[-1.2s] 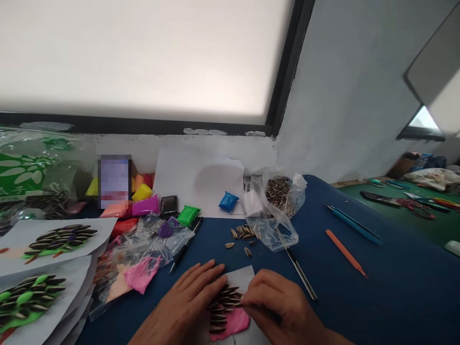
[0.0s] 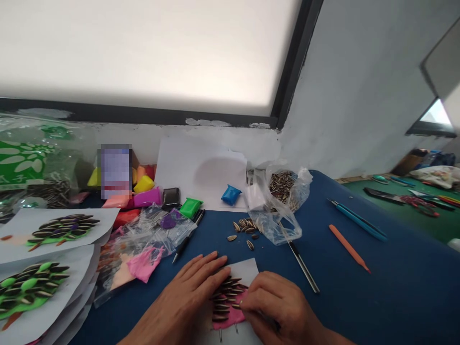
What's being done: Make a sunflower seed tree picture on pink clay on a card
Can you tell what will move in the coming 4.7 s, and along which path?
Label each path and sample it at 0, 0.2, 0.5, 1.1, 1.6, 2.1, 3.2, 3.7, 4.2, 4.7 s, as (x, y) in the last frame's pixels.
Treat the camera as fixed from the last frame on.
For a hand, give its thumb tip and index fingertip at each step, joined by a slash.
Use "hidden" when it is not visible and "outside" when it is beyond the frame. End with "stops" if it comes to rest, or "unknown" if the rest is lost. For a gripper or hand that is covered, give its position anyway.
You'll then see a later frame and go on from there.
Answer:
striped sunflower seed: (236, 307) (248, 278) (254, 253) stops
left hand: (218, 309)/(235, 270) (221, 317)/(234, 271) (224, 321)/(235, 270) (225, 336)/(236, 269) (223, 321)/(232, 268) (221, 303)/(231, 267) (221, 305)/(232, 268) (224, 331)/(233, 269) (225, 327)/(236, 271) (220, 316)/(234, 269)
right hand: (247, 301)/(242, 316) (257, 277)/(252, 288) (262, 250)/(255, 256) (257, 236)/(254, 241) (253, 232)/(251, 234) (248, 232)/(247, 234) (242, 221)/(241, 223) (247, 219)/(243, 222) (247, 300)/(235, 312) (245, 301)/(239, 314)

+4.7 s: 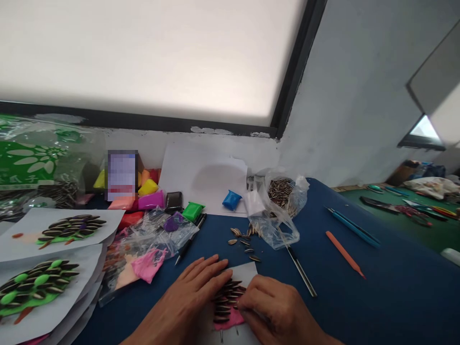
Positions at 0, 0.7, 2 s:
left hand: (220, 319)/(234, 272) (222, 320)/(236, 274) (224, 335)/(236, 274)

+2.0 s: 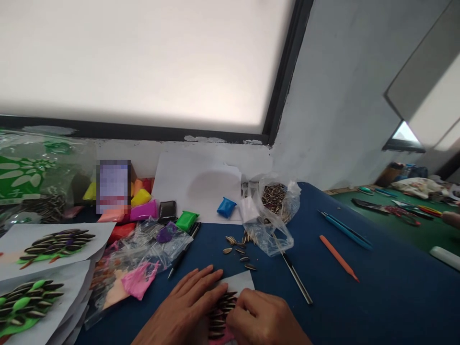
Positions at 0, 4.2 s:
right hand: (234, 313)/(236, 329) (248, 242)/(242, 246)

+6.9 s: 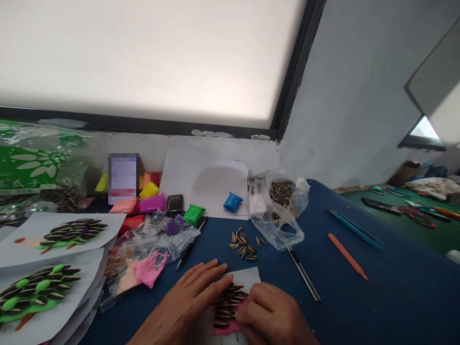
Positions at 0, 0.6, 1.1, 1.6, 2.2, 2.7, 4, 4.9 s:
left hand: (225, 326)/(236, 277) (226, 330)/(236, 278) (226, 329)/(235, 277) (223, 327)/(235, 278) (222, 326)/(231, 272) (220, 332)/(229, 274) outside/(233, 275) outside/(230, 274)
right hand: (244, 309)/(242, 327) (246, 303)/(248, 328) (245, 307)/(242, 325) (246, 305)/(246, 325) (264, 251)/(255, 258) (256, 249)/(251, 252) (255, 244)/(253, 248) (250, 330)/(242, 343)

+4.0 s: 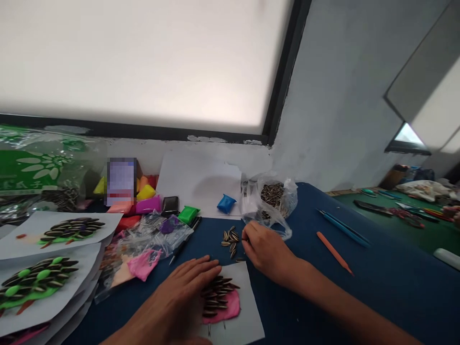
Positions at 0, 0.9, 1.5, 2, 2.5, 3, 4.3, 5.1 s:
white card with pink clay and seeds: (219, 300) (218, 302) (218, 300) (213, 303) (211, 307) (213, 308) (218, 302) (217, 304)
striped sunflower seed: hidden (226, 323) (227, 318) hidden hidden hidden (207, 253) (207, 253)
left hand: outside/(223, 268) outside/(220, 269) outside/(221, 267) (193, 320)/(214, 258) (173, 272)/(191, 247) (175, 274)/(195, 248) (196, 280)/(209, 286) (213, 341)/(226, 263)
right hand: (245, 241)/(243, 244) (236, 315)/(228, 328) (233, 309)/(235, 327) (215, 289)/(215, 305) (201, 300)/(199, 301) (199, 286)/(199, 285) (235, 250)/(234, 256) (264, 269)/(256, 277)

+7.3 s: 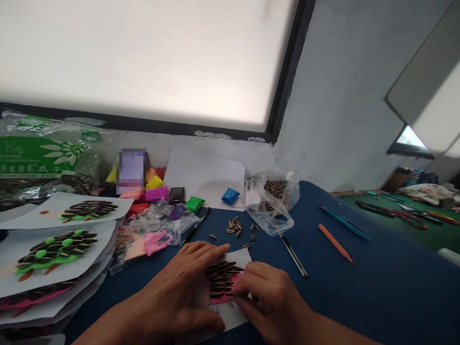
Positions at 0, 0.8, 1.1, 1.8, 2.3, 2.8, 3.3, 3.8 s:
left hand: (214, 323)/(232, 249) (214, 321)/(232, 251) (214, 319)/(232, 252) (220, 304)/(233, 251) (210, 283)/(228, 255) (217, 284)/(232, 251) (214, 294)/(234, 250) (212, 291)/(232, 250)
right hand: (241, 291)/(236, 306) (235, 292)/(239, 309) (234, 293)/(237, 308) (261, 248)/(252, 251) (249, 245)/(246, 247) (243, 234)/(237, 236) (245, 232)/(239, 232) (252, 257)/(247, 259)

